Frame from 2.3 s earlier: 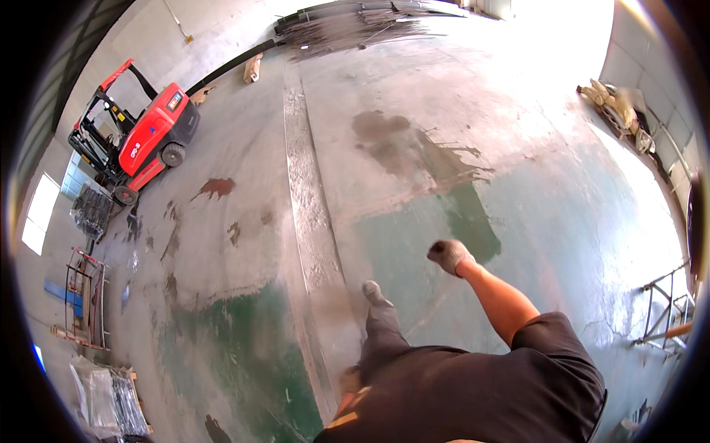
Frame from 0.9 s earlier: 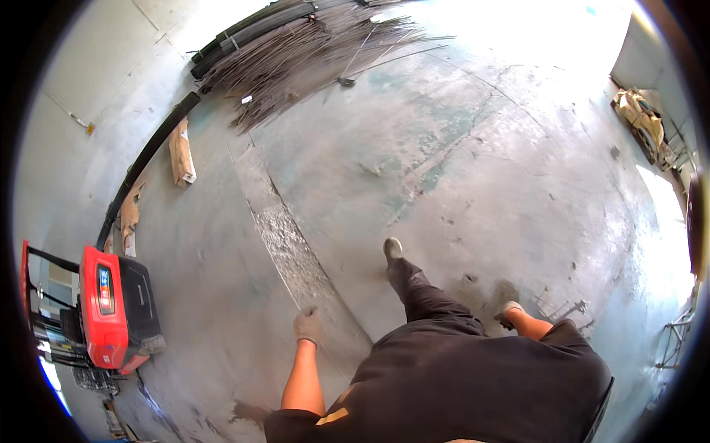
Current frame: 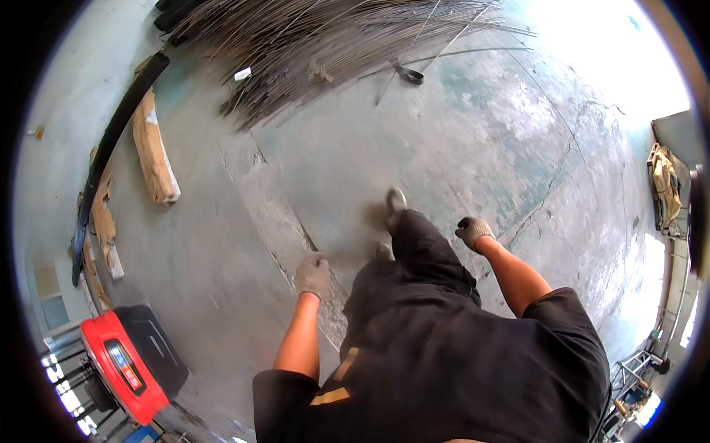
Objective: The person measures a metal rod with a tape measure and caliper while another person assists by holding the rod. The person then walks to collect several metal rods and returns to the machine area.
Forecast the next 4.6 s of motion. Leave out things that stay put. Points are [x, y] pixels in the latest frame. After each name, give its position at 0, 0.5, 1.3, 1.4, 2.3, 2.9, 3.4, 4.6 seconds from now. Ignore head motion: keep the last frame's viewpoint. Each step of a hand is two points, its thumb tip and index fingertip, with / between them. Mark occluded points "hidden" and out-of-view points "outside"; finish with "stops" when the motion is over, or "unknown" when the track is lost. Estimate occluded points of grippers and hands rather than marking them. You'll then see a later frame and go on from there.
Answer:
bundle of thin metal rods: hidden hidden hidden [352, 77] [353, 69] [308, 4] hidden outside
left hand: [323, 258]/[322, 255] [287, 168]/[285, 167] [281, 125]/[280, 121] [282, 123]/[281, 120] [286, 117]/[286, 116] [259, 60]/[262, 61] [450, 14]/[458, 11] outside
right hand: [457, 230]/[461, 224] [353, 105]/[354, 103] [315, 101]/[313, 102] [314, 102]/[313, 103] [299, 99]/[298, 101] [165, 37]/[166, 37] unknown

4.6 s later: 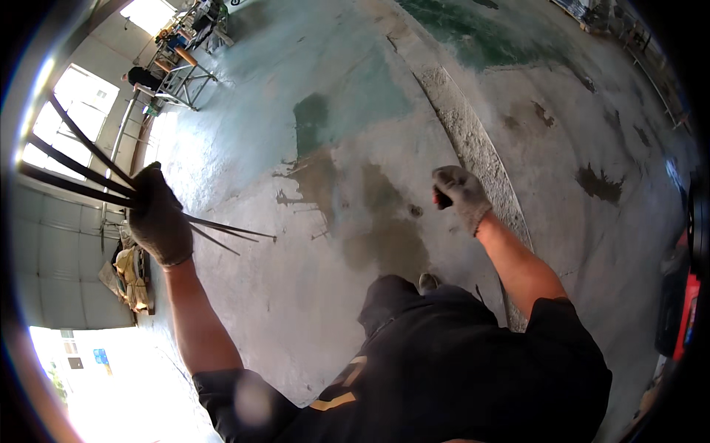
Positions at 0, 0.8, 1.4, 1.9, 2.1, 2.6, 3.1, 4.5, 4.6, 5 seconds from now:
bundle of thin metal rods: [153, 202] outside outside outside outside outside outside outside stops
left hand: [156, 175]/[161, 167] outside outside outside outside outside outside outside stops
right hand: [438, 168]/[434, 173] [471, 90]/[469, 96] outside outside outside outside outside outside outside outside

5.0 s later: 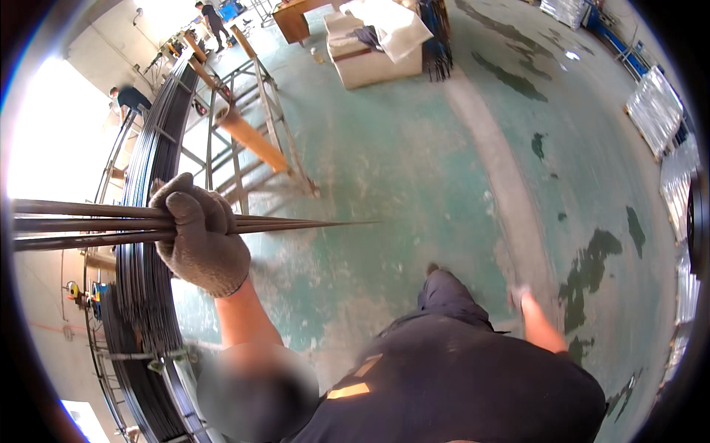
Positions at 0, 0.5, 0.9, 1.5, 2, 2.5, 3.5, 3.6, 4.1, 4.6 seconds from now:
bundle of thin metal rods: [194, 224] [242, 7] outside outside outside [212, 3] [184, 20] [182, 22] [178, 25] [174, 32]
single thin metal rod: hidden hidden hidden hidden hidden hidden [197, 27] [197, 27] [198, 28] [181, 28]
left hand: [170, 193]/[189, 175] [241, 1]/[244, 1] outside outside outside outside [183, 19]/[182, 20] [181, 21]/[181, 22] [177, 24]/[176, 26] [173, 31]/[172, 32]
right hand: [510, 287]/[509, 296] [391, 81]/[395, 85] [360, 46]/[363, 50] [288, 5]/[290, 6] [260, 8]/[261, 8] [220, 9]/[218, 12] [197, 21]/[197, 21] [196, 21]/[196, 21] [196, 26]/[196, 25] [193, 31]/[194, 30]

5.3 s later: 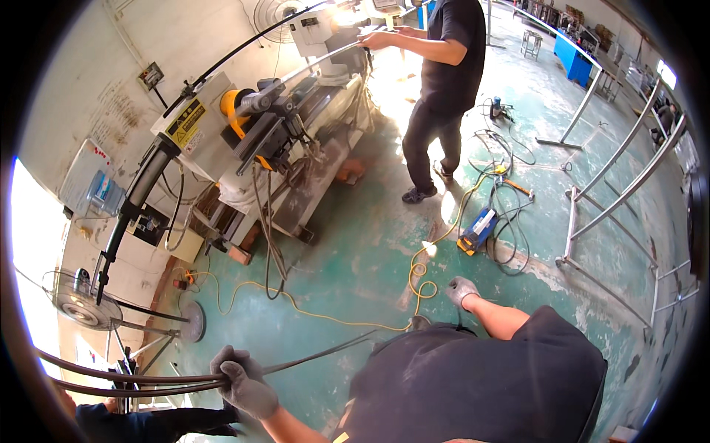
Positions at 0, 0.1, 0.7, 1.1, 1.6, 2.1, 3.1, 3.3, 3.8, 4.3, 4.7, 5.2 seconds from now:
bundle of thin metal rods: [235, 379] [233, 378] [243, 379] [251, 377] [209, 394] [214, 398] [193, 338] [190, 304] [187, 266] [186, 255] stops
left hand: [220, 360]/[222, 349] [219, 358]/[224, 349] [232, 357]/[237, 351] [243, 353]/[248, 348] [190, 383]/[191, 369] [193, 384]/[198, 374] [180, 320]/[187, 316] [178, 286]/[184, 285] [180, 250]/[185, 251] [179, 240]/[184, 237] stops
right hand: [446, 289]/[451, 284] [449, 294]/[455, 289] [447, 299]/[451, 295] [450, 297]/[454, 295] [440, 298]/[443, 297] [421, 295]/[426, 290] [424, 295]/[429, 292] [413, 267]/[419, 266] [396, 237]/[403, 237] [399, 257]/[404, 256] stops

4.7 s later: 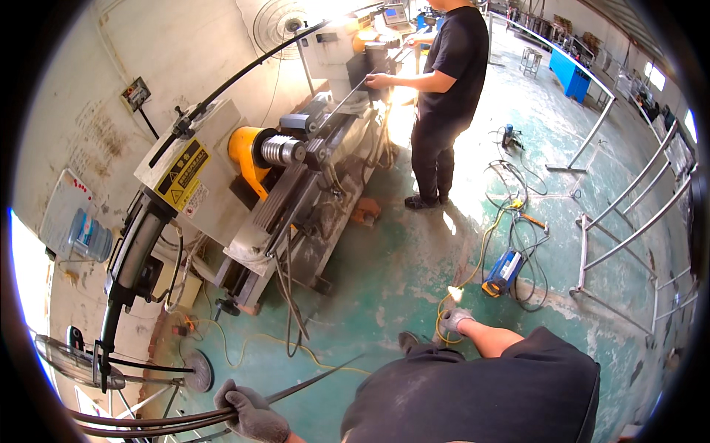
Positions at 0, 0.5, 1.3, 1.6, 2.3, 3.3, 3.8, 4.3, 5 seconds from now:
bundle of thin metal rods: [242, 410] [246, 411] [250, 408] [255, 406] [255, 404] [255, 398] [256, 397] hidden hidden
left hand: [225, 391]/[228, 381] [229, 390]/[232, 381] [234, 388]/[236, 378] [240, 385]/[243, 376] [240, 383]/[242, 375] [242, 378]/[245, 370] [244, 376]/[247, 368] unknown

